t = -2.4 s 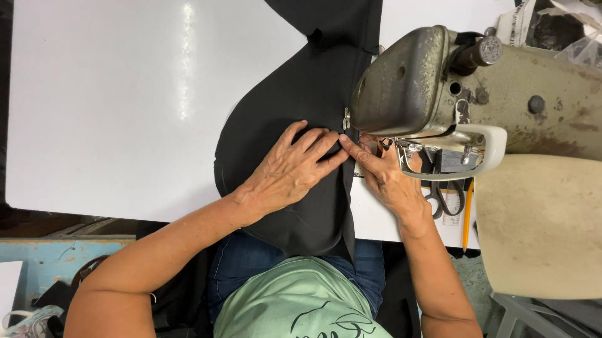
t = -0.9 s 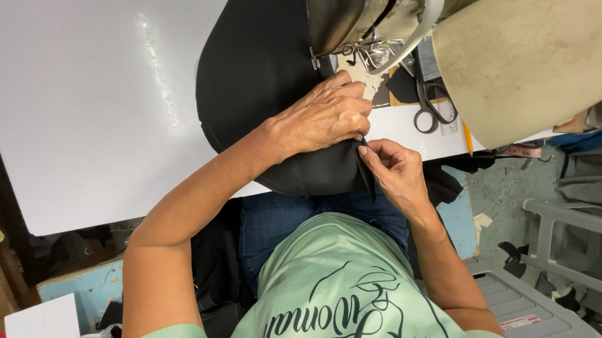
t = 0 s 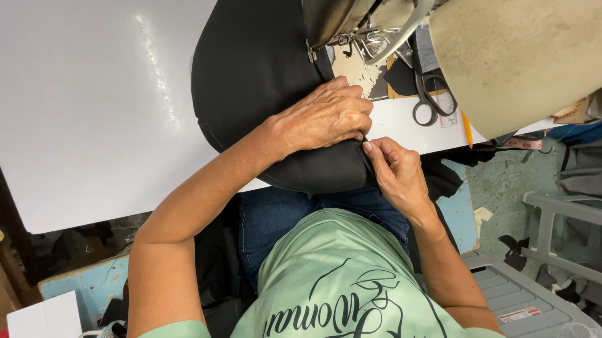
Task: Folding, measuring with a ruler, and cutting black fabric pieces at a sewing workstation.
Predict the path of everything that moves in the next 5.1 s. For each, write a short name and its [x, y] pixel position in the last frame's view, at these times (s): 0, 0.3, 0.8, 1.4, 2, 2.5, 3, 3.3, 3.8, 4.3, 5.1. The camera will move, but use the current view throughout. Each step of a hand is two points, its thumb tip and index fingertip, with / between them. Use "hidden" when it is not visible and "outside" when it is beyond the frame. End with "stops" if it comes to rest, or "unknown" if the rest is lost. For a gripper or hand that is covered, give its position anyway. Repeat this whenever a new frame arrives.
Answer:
black curved fabric piece: [263, 83] [265, 83] [266, 88] [268, 87] [267, 85] [266, 85] [261, 84] [261, 83] [258, 79] [255, 59] [246, 16]
left hand: [371, 142]/[349, 132] [370, 140]/[351, 132] [370, 138]/[355, 145] [328, 164]/[341, 153] [331, 167]/[347, 150] [308, 134]/[283, 77] [334, 155]/[338, 122] [331, 159]/[337, 131] [324, 153]/[335, 129] [319, 134]/[326, 106] [311, 94]/[319, 65]
right hand: [369, 145]/[364, 158] [368, 148]/[364, 159] [362, 157]/[365, 163] [355, 113]/[340, 115] [346, 134]/[330, 132] [341, 135]/[334, 141] [341, 142]/[333, 140] [355, 122]/[347, 134] [342, 89]/[314, 92] [340, 92]/[313, 88] [342, 70]/[316, 61]

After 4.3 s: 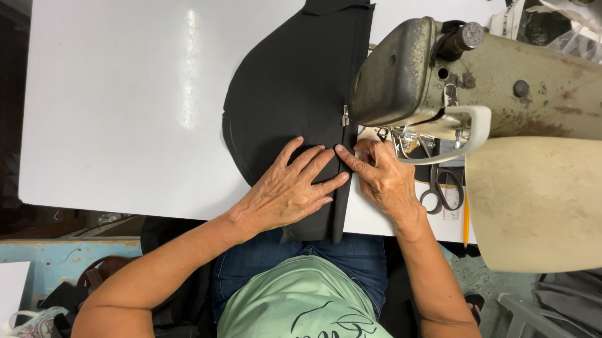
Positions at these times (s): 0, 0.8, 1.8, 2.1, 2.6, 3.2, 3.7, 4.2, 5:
black curved fabric piece: [296, 111] [301, 75] [292, 106] [291, 105] [291, 104] [292, 106] [297, 102] [297, 102] [294, 110]
left hand: [332, 196]/[346, 172] [336, 157]/[351, 134] [365, 168]/[348, 174] [368, 177]/[357, 176] [367, 179]/[355, 176] [365, 177]/[346, 184] [345, 180]/[341, 187] [350, 186]/[346, 190] [325, 185]/[338, 177]
right hand: [362, 162]/[339, 151] [371, 146]/[350, 132] [376, 192]/[373, 182] [363, 195]/[372, 193] [370, 188]/[372, 198] [378, 191]/[375, 195] [357, 165]/[348, 160] [355, 179]/[345, 172] [358, 194]/[345, 189]

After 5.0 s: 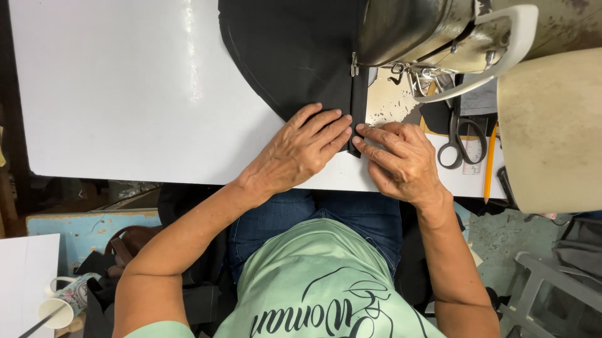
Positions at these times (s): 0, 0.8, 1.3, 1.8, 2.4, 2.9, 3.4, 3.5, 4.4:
black curved fabric piece: [297, 58] [299, 29] [298, 20] outside outside outside outside outside outside
large metal scissors with black handles: [455, 131] [455, 131] [455, 131] [455, 131] [455, 131] [455, 131] [455, 131] [455, 131] [415, 155]
left hand: [335, 141]/[349, 132] [330, 157]/[348, 146] [330, 152]/[346, 140] [333, 128]/[348, 116] [330, 103]/[348, 85] [330, 77]/[345, 73] [367, 1]/outside [366, 4]/outside outside
right hand: [370, 149]/[356, 144] [376, 102]/[353, 102] [374, 102]/[349, 94] [372, 104]/[352, 94] [372, 96]/[355, 86] [380, 100]/[362, 88] [443, 145]/[442, 128] [449, 155]/[449, 138] [422, 197]/[421, 192]

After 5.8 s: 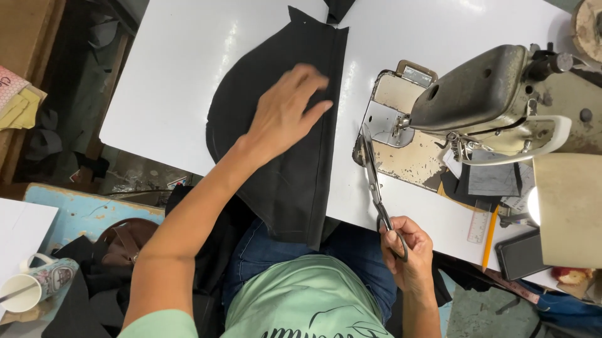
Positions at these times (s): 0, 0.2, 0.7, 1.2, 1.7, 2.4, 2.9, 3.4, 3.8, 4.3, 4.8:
black curved fabric piece: [277, 136] [276, 139] [167, 161] [158, 170] [157, 178] [219, 218] [239, 216] [245, 216] [248, 215] [247, 215] [233, 157]
black curved fabric piece: [339, 8] [344, 1] [346, 39] [346, 56] stops
large metal scissors with black handles: [377, 197] [379, 192] [322, 193] [297, 194] [303, 197] [326, 214] [336, 205] [340, 203] [343, 204] [346, 201] [367, 196]
left hand: [326, 103]/[323, 88] [339, 112]/[338, 74] [226, 176]/[242, 162] [207, 182]/[224, 175] [184, 179]/[186, 170] [289, 159]/[292, 166] [309, 157]/[311, 161] [314, 155]/[317, 159] stops
right hand: [388, 231]/[382, 232] [392, 227]/[386, 227] [363, 226]/[358, 227] [338, 226]/[341, 218] [335, 241]/[349, 237] [347, 262]/[348, 259] [344, 253]/[356, 253] [343, 250]/[361, 253] [343, 249]/[368, 255] [344, 246]/[366, 252] [359, 237]/[374, 249]

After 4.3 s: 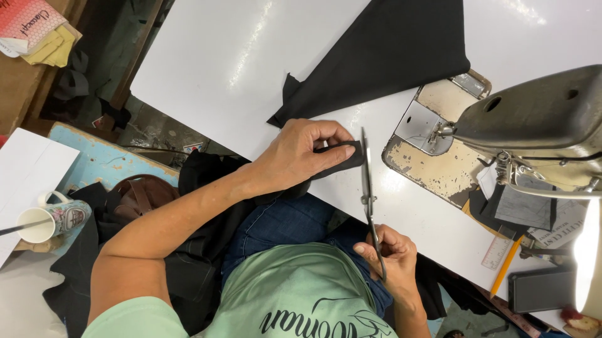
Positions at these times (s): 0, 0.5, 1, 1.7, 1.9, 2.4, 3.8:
black curved fabric piece: [266, 195] [263, 133] [260, 68] [260, 102] [258, 94] [260, 92] [262, 89]
large metal scissors with black handles: [369, 201] [392, 199] [393, 199] [386, 232] [380, 218] [374, 200] [371, 190]
right hand: [356, 245]/[377, 255] [373, 238]/[386, 253] [375, 239]/[386, 253] [407, 282]/[381, 274] [405, 263]/[375, 263] [373, 246]/[365, 243] [365, 236]/[361, 237]

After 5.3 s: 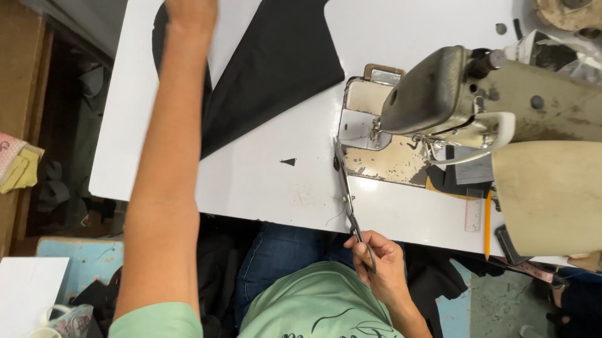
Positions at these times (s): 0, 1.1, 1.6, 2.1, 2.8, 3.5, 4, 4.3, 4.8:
black curved fabric piece: [277, 66] [252, 181] [220, 201] [231, 207] [230, 210] [229, 211] [224, 201] [236, 208] [249, 224]
large metal scissors with black handles: [349, 202] [371, 255] [354, 226] [354, 216] [352, 215] [353, 215] [369, 208] [370, 184] [401, 193]
right hand: [358, 244]/[348, 248] [382, 317]/[369, 295] [367, 281]/[358, 269] [367, 275]/[354, 261] [363, 275]/[352, 258] [358, 275]/[352, 259] [357, 267]/[359, 252] [339, 240]/[351, 216] [372, 233]/[380, 226]

